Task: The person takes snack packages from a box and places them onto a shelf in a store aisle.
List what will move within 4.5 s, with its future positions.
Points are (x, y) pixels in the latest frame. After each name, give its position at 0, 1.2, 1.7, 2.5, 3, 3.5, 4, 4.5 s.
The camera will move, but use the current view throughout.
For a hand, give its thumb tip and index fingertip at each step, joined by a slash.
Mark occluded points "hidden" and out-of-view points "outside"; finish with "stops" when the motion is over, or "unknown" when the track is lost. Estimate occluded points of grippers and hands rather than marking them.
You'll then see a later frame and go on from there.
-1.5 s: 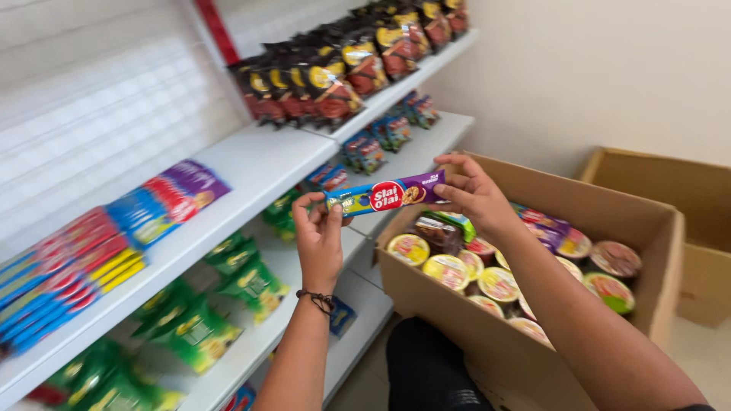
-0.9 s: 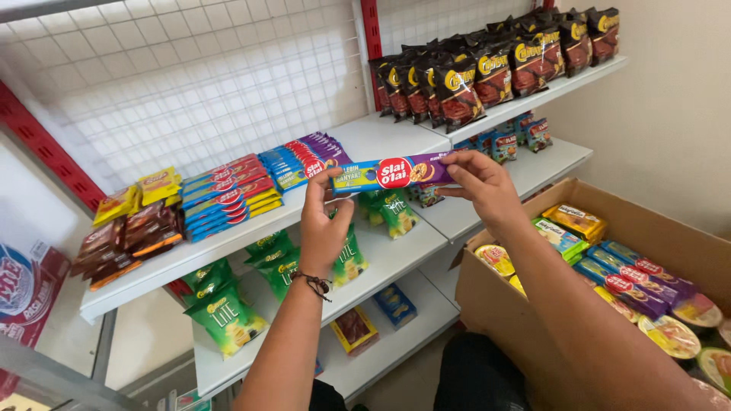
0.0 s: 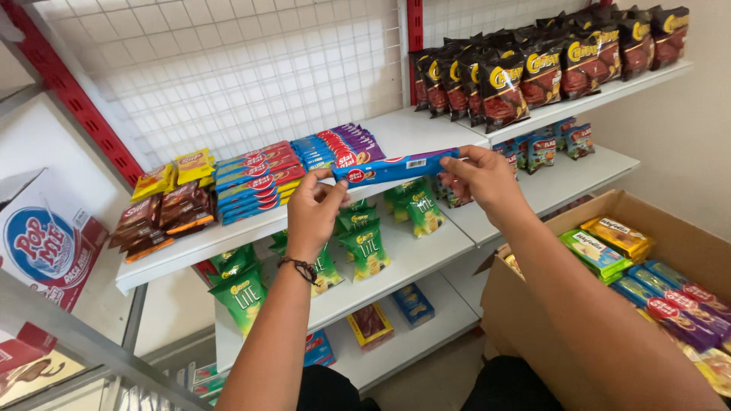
blue and purple Slai O'lai biscuit pack: (396, 168) (352, 166) stops
left hand: (344, 186)/(338, 175) (334, 189)/(321, 174) (344, 188)/(330, 181) (345, 185)/(330, 179) (345, 186)/(330, 179) (347, 188)/(332, 177) (411, 241)/(409, 219) (608, 329)/(612, 316)
right hand: (443, 163)/(443, 163) (383, 165)/(388, 160) (377, 160)/(381, 156) (375, 159)/(379, 155) (378, 159)/(379, 155) (383, 163)/(384, 151) (521, 261)/(517, 250) (642, 367)/(638, 360)

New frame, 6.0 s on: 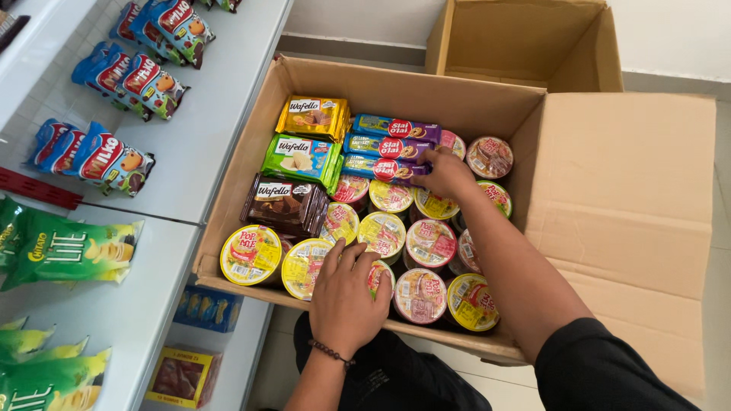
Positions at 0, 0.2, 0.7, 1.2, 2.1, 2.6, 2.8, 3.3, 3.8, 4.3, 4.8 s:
blue and purple Slai O'lai biscuit pack: (386, 169) (385, 170) (389, 160) (375, 150) (13, 351) outside outside outside outside outside outside
left hand: (385, 274)/(376, 257) (384, 275)/(377, 257) (380, 279)/(377, 262) (374, 283)/(371, 266) outside outside unknown
right hand: (411, 181)/(420, 163) (410, 181)/(419, 159) (419, 161)/(423, 146) (419, 152)/(420, 130) (99, 318)/(66, 277) outside outside outside outside outside outside

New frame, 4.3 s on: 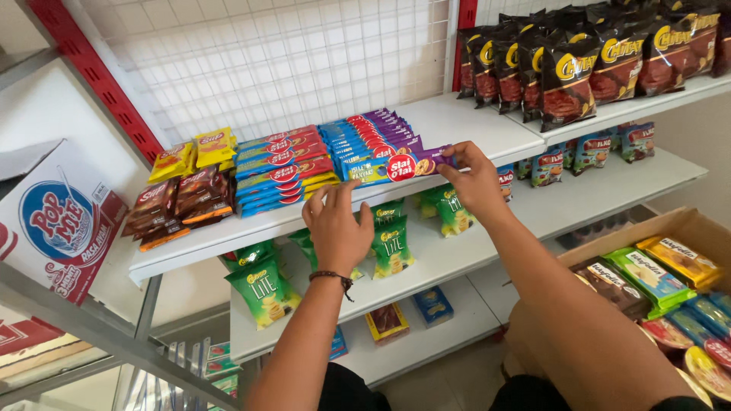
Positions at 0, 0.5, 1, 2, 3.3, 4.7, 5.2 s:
blue and purple Slai O'lai biscuit pack: (400, 168) (391, 167) (383, 160) stops
left hand: (362, 207)/(359, 185) (372, 212)/(362, 190) (389, 196)/(368, 181) (391, 191)/(361, 176) (390, 199)/(368, 180) outside outside
right hand: (439, 169)/(445, 154) (427, 169)/(432, 158) (418, 160)/(422, 150) (417, 157)/(420, 151) (428, 173)/(433, 157) outside outside

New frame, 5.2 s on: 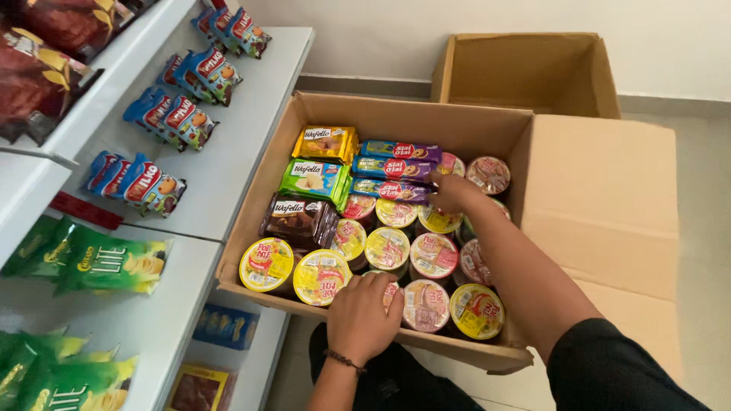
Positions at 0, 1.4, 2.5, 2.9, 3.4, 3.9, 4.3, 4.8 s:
blue and purple Slai O'lai biscuit pack: (391, 191) (391, 183) (209, 241) outside outside outside outside outside
left hand: (400, 294)/(394, 281) (399, 295)/(392, 281) (118, 311)/(83, 299) outside outside outside outside outside
right hand: (427, 196)/(426, 179) (418, 182)/(422, 174) (271, 222)/(261, 191) (59, 346)/(38, 292) outside outside outside outside

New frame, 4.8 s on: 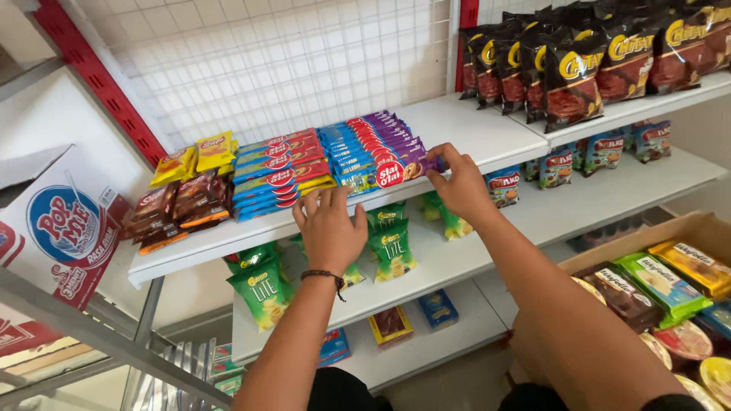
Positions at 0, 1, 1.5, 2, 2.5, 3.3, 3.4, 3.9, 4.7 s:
left hand: (358, 208)/(350, 193) (384, 207)/(359, 189) (386, 201)/(358, 186) (386, 198)/(356, 186) (386, 197)/(356, 186) (387, 210)/(359, 189) (388, 211)/(361, 189) (391, 225)/(364, 196) (703, 382)/(699, 369)
right hand: (431, 176)/(432, 159) (421, 172)/(421, 161) (421, 171)/(419, 161) (418, 173)/(417, 162) (418, 175)/(416, 162) (420, 178)/(421, 152) (421, 179)/(422, 154) (550, 274)/(542, 257) (706, 378)/(702, 372)

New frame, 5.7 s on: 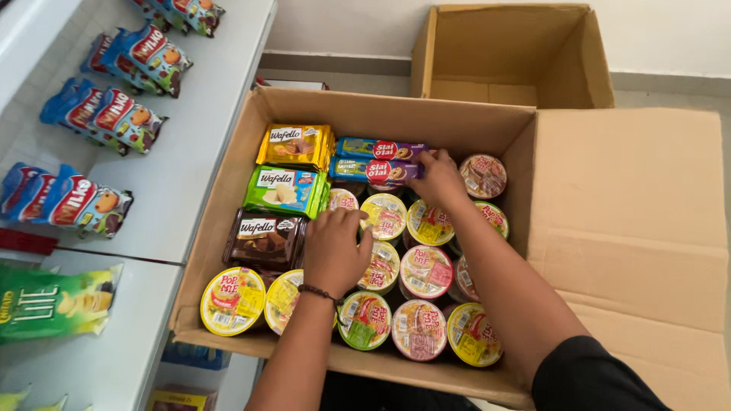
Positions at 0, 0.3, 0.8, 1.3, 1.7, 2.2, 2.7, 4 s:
blue and purple Slai O'lai biscuit pack: (377, 171) (380, 169) (375, 191) (379, 179) (357, 169) (122, 325) outside hidden
left hand: (369, 233)/(365, 221) (358, 227)/(355, 222) (348, 232)/(346, 229) (338, 235)/(337, 228) (288, 235)/(268, 209) outside unknown
right hand: (407, 181)/(415, 163) (412, 178)/(419, 159) (397, 205)/(407, 182) (407, 181)/(410, 163) (398, 163)/(403, 138) (175, 311)/(170, 266) outside unknown

